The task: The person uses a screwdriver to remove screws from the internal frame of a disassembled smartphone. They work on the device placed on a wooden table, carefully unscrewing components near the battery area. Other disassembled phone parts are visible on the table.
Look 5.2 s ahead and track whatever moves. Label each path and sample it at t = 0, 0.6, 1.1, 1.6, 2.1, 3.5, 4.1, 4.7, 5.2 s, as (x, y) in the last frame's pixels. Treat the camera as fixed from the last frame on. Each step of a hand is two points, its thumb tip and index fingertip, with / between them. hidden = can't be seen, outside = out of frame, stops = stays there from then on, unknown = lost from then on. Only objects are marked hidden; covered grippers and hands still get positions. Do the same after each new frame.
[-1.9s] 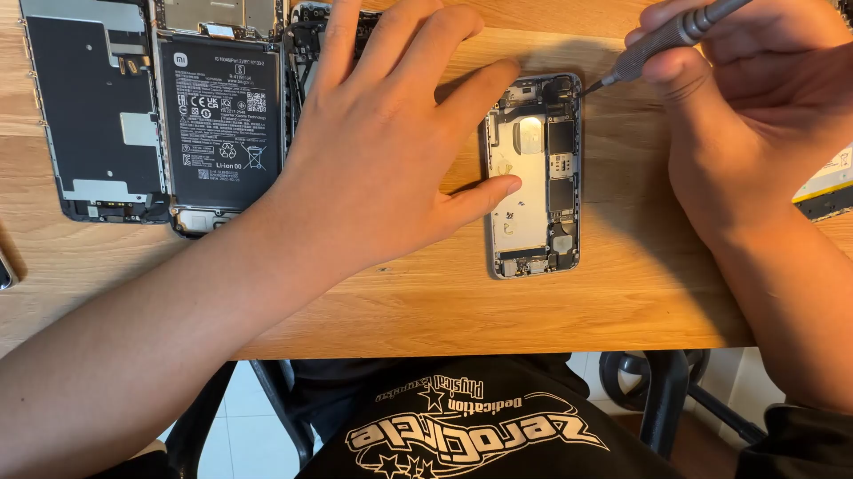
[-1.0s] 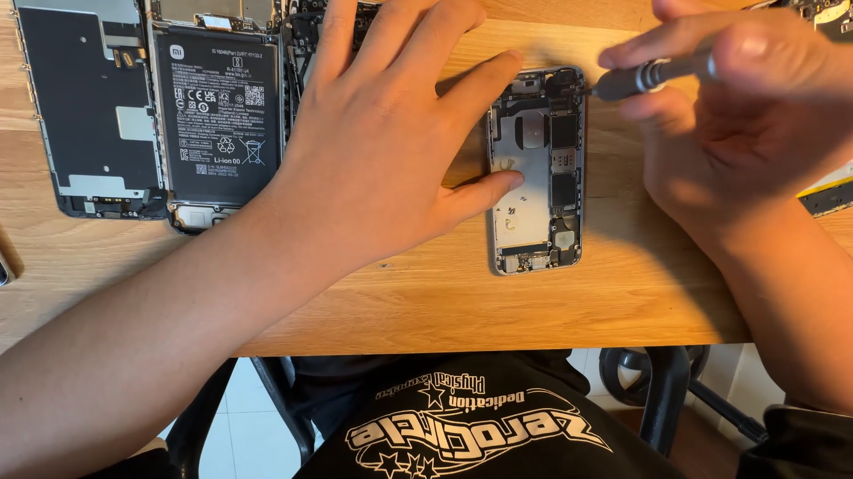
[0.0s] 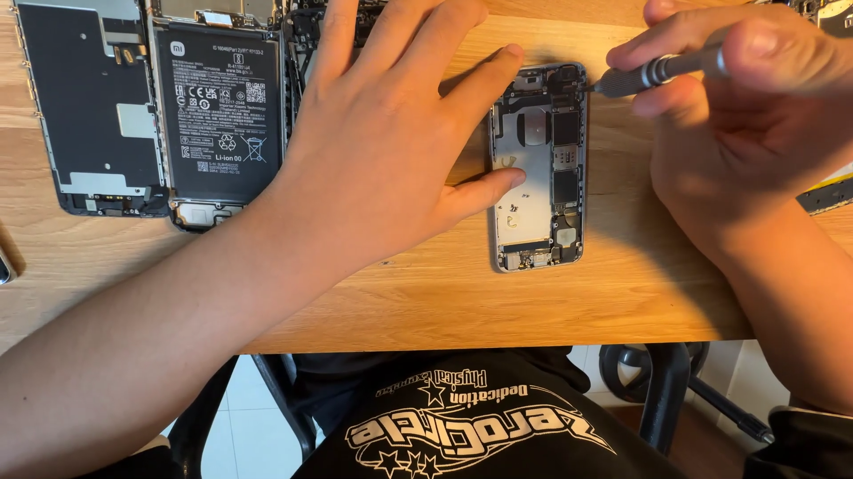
silver precision screwdriver: (657, 72) (605, 163) (647, 144) (673, 128) (681, 123) (674, 150) (713, 113) (646, 160) (624, 158)
small open silver smartphone frame: (538, 168) (534, 170) (529, 167) (527, 166) (528, 168) (530, 166) (528, 166) (520, 125) (518, 118)
left hand: (518, 170)/(510, 51) (518, 125)/(505, 40) (518, 175)/(523, 154) (535, 197)/(521, 199) (541, 195)/(526, 189) (539, 184)/(524, 184) (530, 252)/(492, 250) (520, 214)/(482, 216) (519, 212)/(484, 208)
right hand: (664, 48)/(697, 49) (612, 183)/(694, 108) (621, 175)/(711, 89) (646, 167)/(629, 131) (659, 166)/(640, 125) (629, 168)/(626, 145) (743, 117)/(725, 78) (614, 185)/(715, 118) (597, 181)/(671, 123)

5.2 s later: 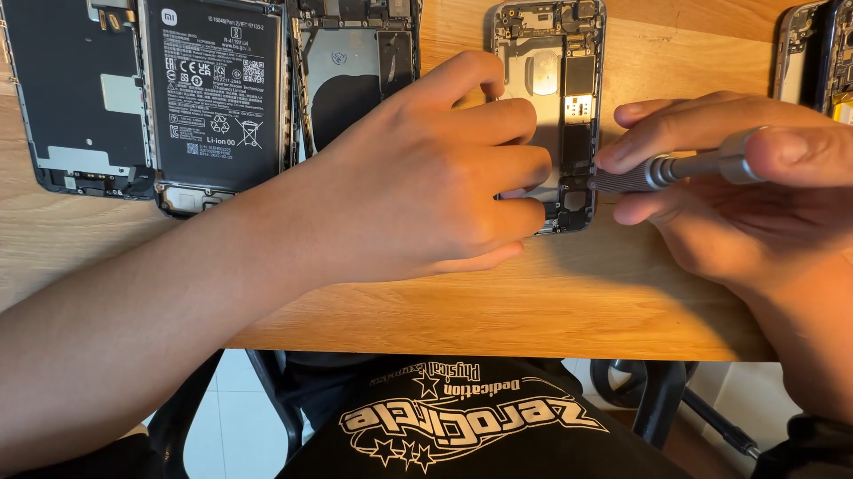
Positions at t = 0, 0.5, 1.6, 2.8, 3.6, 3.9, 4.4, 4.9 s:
silver precision screwdriver: (664, 170) (657, 177) (645, 206) (633, 155) (665, 151) (669, 154) (686, 147) (687, 154)
left hand: (537, 219)/(501, 213) (537, 218)/(495, 213) (559, 188)/(499, 207) (453, 102)/(480, 128) (545, 188)/(532, 154) (554, 180)/(522, 165) (556, 175)/(532, 162) (557, 173)/(536, 168)
right hand: (626, 191)/(729, 137) (623, 190)/(728, 161) (711, 244)/(627, 189) (630, 138)/(748, 121) (662, 149)/(808, 85) (655, 152)/(823, 94) (647, 135)/(820, 94) (652, 146)/outside

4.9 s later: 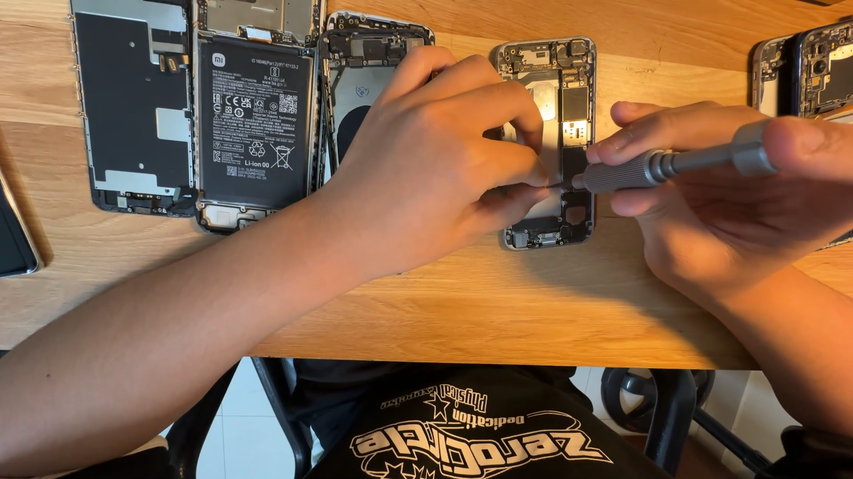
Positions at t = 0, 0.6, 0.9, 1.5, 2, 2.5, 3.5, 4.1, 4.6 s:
silver precision screwdriver: (660, 166) (663, 164) (662, 164) (673, 157) (668, 160) (670, 159) (719, 98) (684, 110) (630, 109)
small open silver smartphone frame: (546, 144) (545, 144) (546, 144) (545, 144) (544, 144) (544, 145) (554, 174) (570, 206) (570, 215)
left hand: (551, 186)/(532, 182) (552, 192)/(528, 185) (551, 187)/(538, 183) (553, 183)/(538, 182) (547, 186)/(543, 181) (550, 194)/(541, 180) (528, 178)/(540, 97) (537, 217)/(536, 100) (537, 231)/(539, 110)
right hand: (633, 162)/(790, 112) (632, 157)/(764, 122) (629, 155)/(719, 122) (635, 162)/(773, 112) (629, 169)/(779, 121) (629, 173)/(780, 110) (678, 105)/(785, 54) (640, 121)/(795, 70) (602, 112)/(735, 73)

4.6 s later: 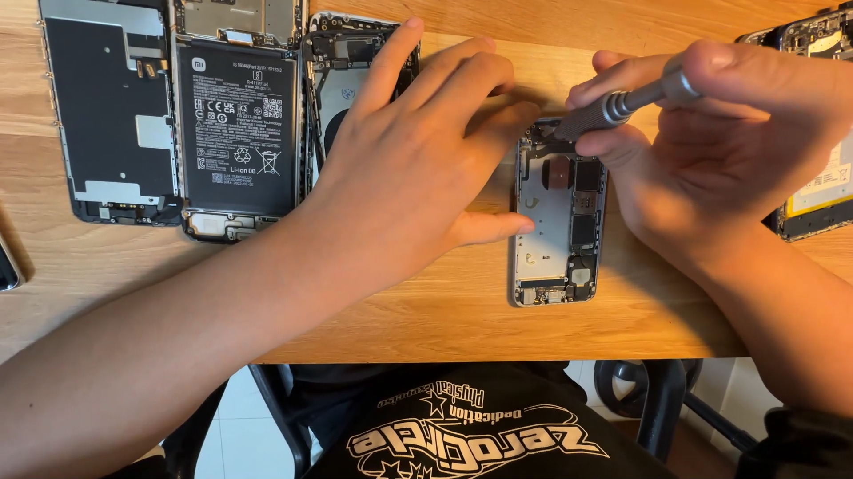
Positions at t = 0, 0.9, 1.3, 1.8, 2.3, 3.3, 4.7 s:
silver precision screwdriver: (617, 106) (602, 109) (591, 124) (580, 142) (585, 131) (636, 217) (649, 193)
small open silver smartphone frame: (560, 212) (556, 213) (558, 212) (557, 212) (557, 212) (550, 205) (541, 191)
left hand: (527, 228)/(527, 108) (527, 232)/(538, 113) (524, 230)/(528, 119) (527, 236)/(520, 127) (528, 231)/(520, 121) (521, 206)/(508, 114) (544, 236)/(534, 232)
right hand: (589, 108)/(719, 70) (576, 115)/(690, 79) (559, 141)/(654, 86) (573, 142)/(639, 128) (602, 133)/(648, 103) (636, 248)/(705, 185) (631, 221)/(747, 145)

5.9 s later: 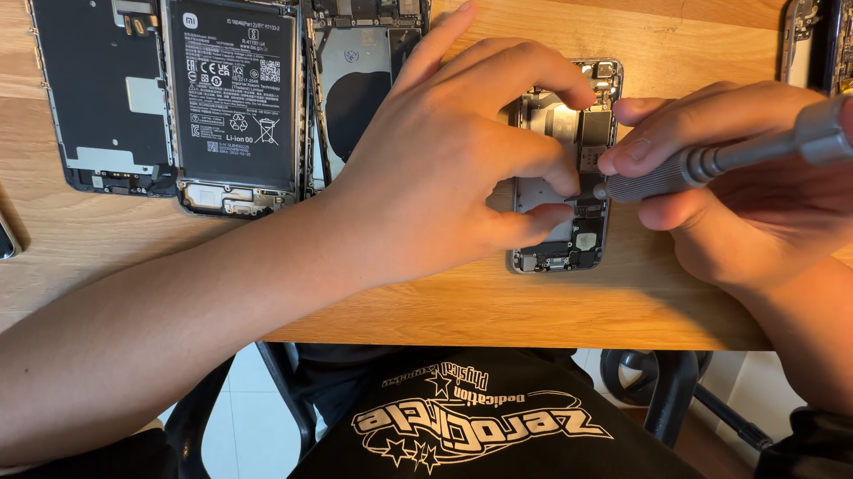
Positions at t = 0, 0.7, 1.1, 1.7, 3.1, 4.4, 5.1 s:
silver precision screwdriver: (698, 165) (693, 174) (692, 174) (687, 179) (717, 64) (640, 89) (629, 104)
small open silver smartphone frame: (564, 166) (566, 165) (564, 165) (565, 164) (579, 187) (580, 201) (582, 202)
left hand: (561, 214)/(552, 208) (565, 199)/(553, 201) (570, 197)/(553, 195) (570, 191)/(555, 196) (543, 216)/(546, 77) (543, 224)/(556, 97) (545, 224)/(542, 108)
right hand: (664, 190)/(651, 159) (662, 196)/(776, 97) (649, 197)/(640, 166) (642, 201)/(637, 167) (660, 86)/outside (613, 99)/(738, 33) (572, 148)/(718, 74)

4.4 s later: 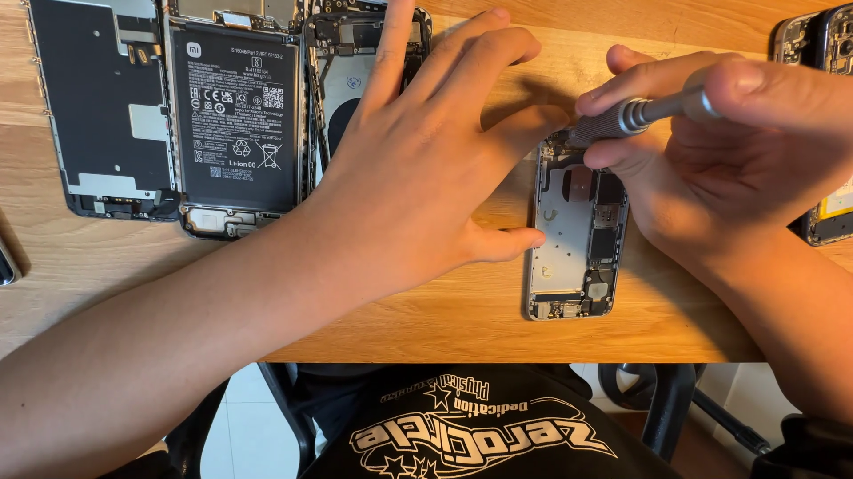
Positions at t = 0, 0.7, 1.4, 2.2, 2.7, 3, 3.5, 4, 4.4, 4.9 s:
silver precision screwdriver: (632, 116) (621, 133) (620, 141) (602, 231) (667, 211) (687, 188) (683, 185) (687, 191) (684, 189) (692, 186)
left hand: (540, 242)/(551, 121) (541, 242)/(537, 130) (535, 240)/(536, 129) (535, 208)/(536, 159) (538, 214)/(531, 218) (560, 227)/(555, 224) (559, 220)/(561, 219) stops
right hand: (606, 121)/(726, 71) (567, 170)/(707, 111) (670, 137)/(713, 110) (660, 224)/(576, 226) (640, 237)/(745, 163) (656, 220)/(814, 135) (648, 221)/(809, 131) (651, 225)/(826, 143) (647, 226)/(824, 148) (656, 219)/(827, 126)

